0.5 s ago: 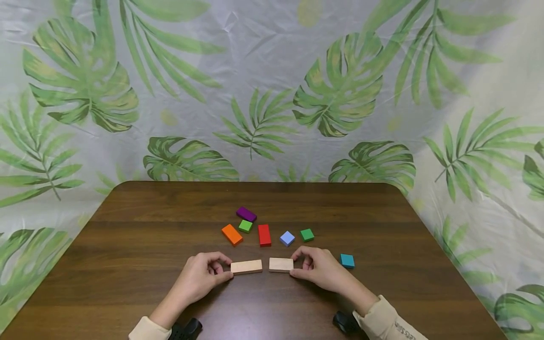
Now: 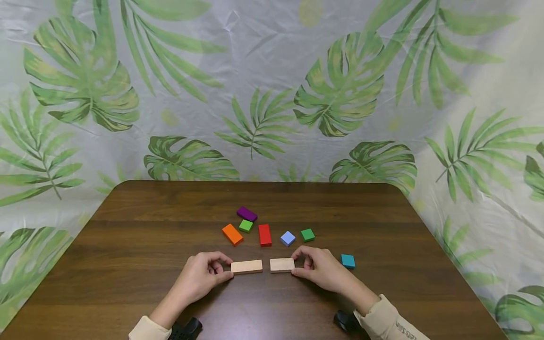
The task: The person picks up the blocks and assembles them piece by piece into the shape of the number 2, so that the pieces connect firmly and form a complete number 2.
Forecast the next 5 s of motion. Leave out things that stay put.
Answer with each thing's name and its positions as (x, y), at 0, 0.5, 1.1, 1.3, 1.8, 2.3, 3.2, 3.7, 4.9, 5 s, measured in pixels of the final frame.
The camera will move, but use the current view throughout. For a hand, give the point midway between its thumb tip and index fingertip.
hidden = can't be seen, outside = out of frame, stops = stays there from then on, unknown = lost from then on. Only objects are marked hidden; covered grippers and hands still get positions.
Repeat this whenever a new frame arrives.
right hand: (295, 264) (295, 263) (293, 264) (292, 264) (291, 265) (289, 266) (289, 268) (289, 270) (279, 242) (277, 239)

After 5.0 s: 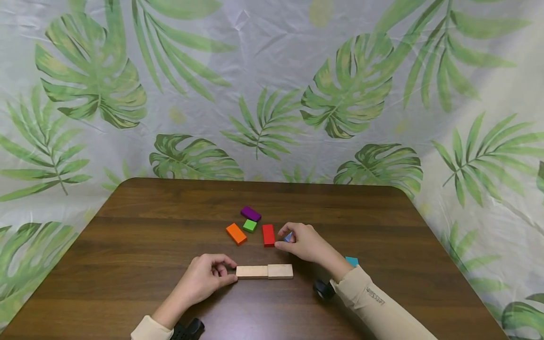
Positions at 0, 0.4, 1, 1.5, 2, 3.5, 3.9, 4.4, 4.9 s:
red rectangular block: (269, 235) (269, 235) (268, 235) (266, 236) (262, 241) (253, 248) (250, 251) (247, 254) (244, 256)
right hand: (281, 240) (274, 235) (273, 237) (274, 240) (268, 241) (264, 244) (261, 247) (258, 250) (256, 251)

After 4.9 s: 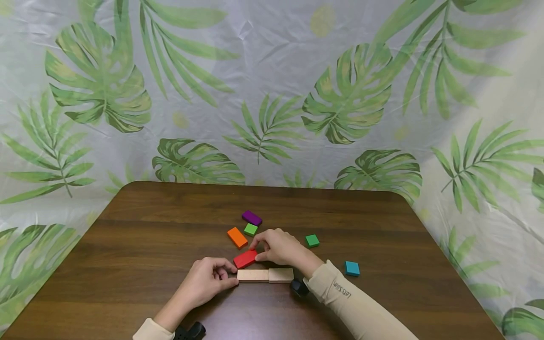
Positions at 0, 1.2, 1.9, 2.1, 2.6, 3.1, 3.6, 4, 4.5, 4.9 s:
right hand: (257, 254) (257, 254) (259, 244) (260, 240) (257, 251) (257, 253) (253, 245) (245, 234) stops

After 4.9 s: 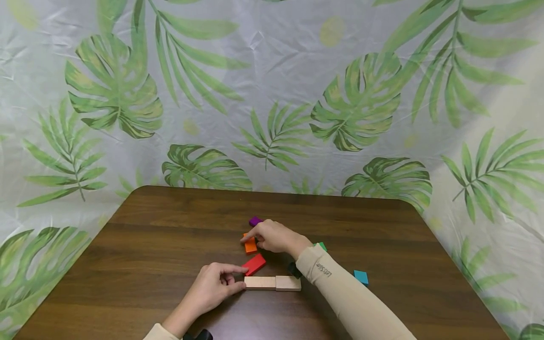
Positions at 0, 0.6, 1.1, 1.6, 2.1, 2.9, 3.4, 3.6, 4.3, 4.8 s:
orange rectangular block: (250, 243) (261, 240) (269, 239) (275, 241) (276, 246) (274, 249) stops
right hand: (254, 242) (265, 238) (273, 238) (279, 240) (280, 245) (277, 248) (275, 250) (274, 251) (274, 250) (287, 239)

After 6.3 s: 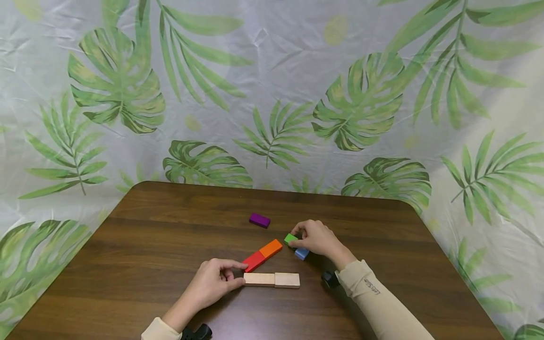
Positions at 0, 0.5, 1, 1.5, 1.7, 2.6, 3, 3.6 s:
right hand: (293, 239) (289, 237) (286, 236) (285, 236) (284, 236) (289, 234) (298, 241) (304, 244)

